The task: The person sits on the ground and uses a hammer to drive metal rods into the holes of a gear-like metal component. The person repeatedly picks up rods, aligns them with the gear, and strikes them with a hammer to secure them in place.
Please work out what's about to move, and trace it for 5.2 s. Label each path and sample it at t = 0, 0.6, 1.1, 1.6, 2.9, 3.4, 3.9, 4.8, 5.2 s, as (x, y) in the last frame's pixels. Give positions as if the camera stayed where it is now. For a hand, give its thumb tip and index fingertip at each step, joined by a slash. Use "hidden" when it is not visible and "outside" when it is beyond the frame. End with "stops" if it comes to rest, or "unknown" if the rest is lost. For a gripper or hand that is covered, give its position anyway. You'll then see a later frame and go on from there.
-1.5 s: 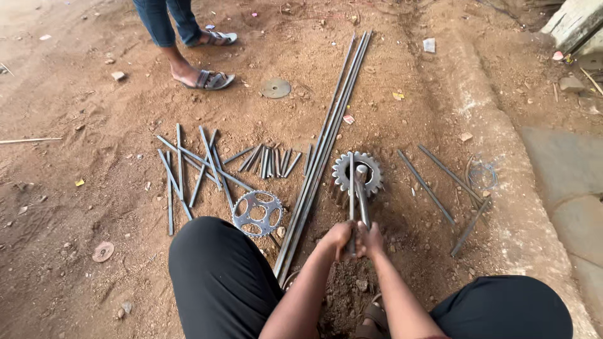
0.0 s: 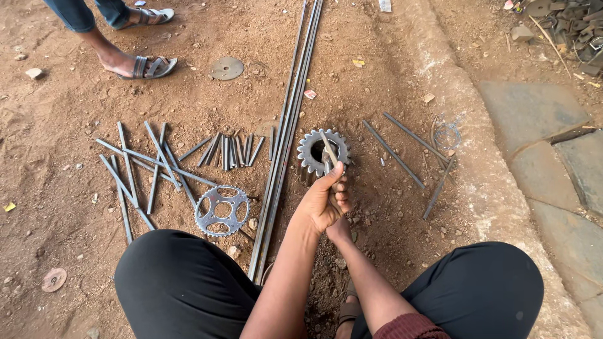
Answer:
metal-handled hammer: (328, 167) (330, 165) (329, 175) (325, 180) (324, 165) (339, 140) (338, 180) (339, 215) (338, 216)
short steel rod: (332, 156) (335, 154) (322, 158) (309, 160) (310, 157) (308, 153) (312, 156) (329, 157) (330, 159)
left hand: (337, 163)/(339, 180) (342, 160)/(341, 178) (325, 187)/(331, 194) (310, 201)/(313, 213) (316, 173)/(323, 180) (309, 195)/(314, 204) (308, 189)/(315, 197) (326, 164)/(347, 172) (331, 166)/(350, 173)
right hand: (321, 202)/(325, 203) (321, 203)/(328, 201) (319, 199)/(331, 198) (321, 205)/(327, 208) (319, 203)/(333, 199) (334, 177)/(331, 175) (336, 201)/(336, 214) (331, 206)/(338, 212) (331, 204)/(339, 210)

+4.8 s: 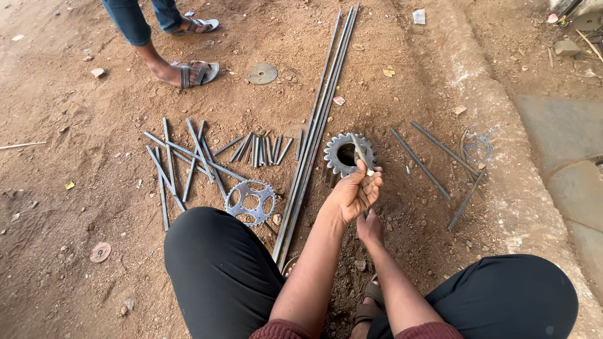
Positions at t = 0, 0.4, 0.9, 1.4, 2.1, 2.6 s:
metal-handled hammer: (366, 214) (365, 215) (369, 169) (360, 166) (353, 170) (354, 168)
short steel rod: (362, 154) (363, 156) (346, 181) (345, 173) (358, 159) (358, 153)
left hand: (358, 161)/(377, 170) (363, 162)/(381, 170) (347, 212)/(346, 223) (341, 204)/(344, 223) (362, 169)/(369, 176) (360, 165)/(375, 172)
right hand: (359, 204)/(364, 212) (358, 202)/(365, 210) (370, 189)/(364, 202) (364, 187)/(362, 197) (356, 194)/(354, 207) (356, 198)/(350, 206)

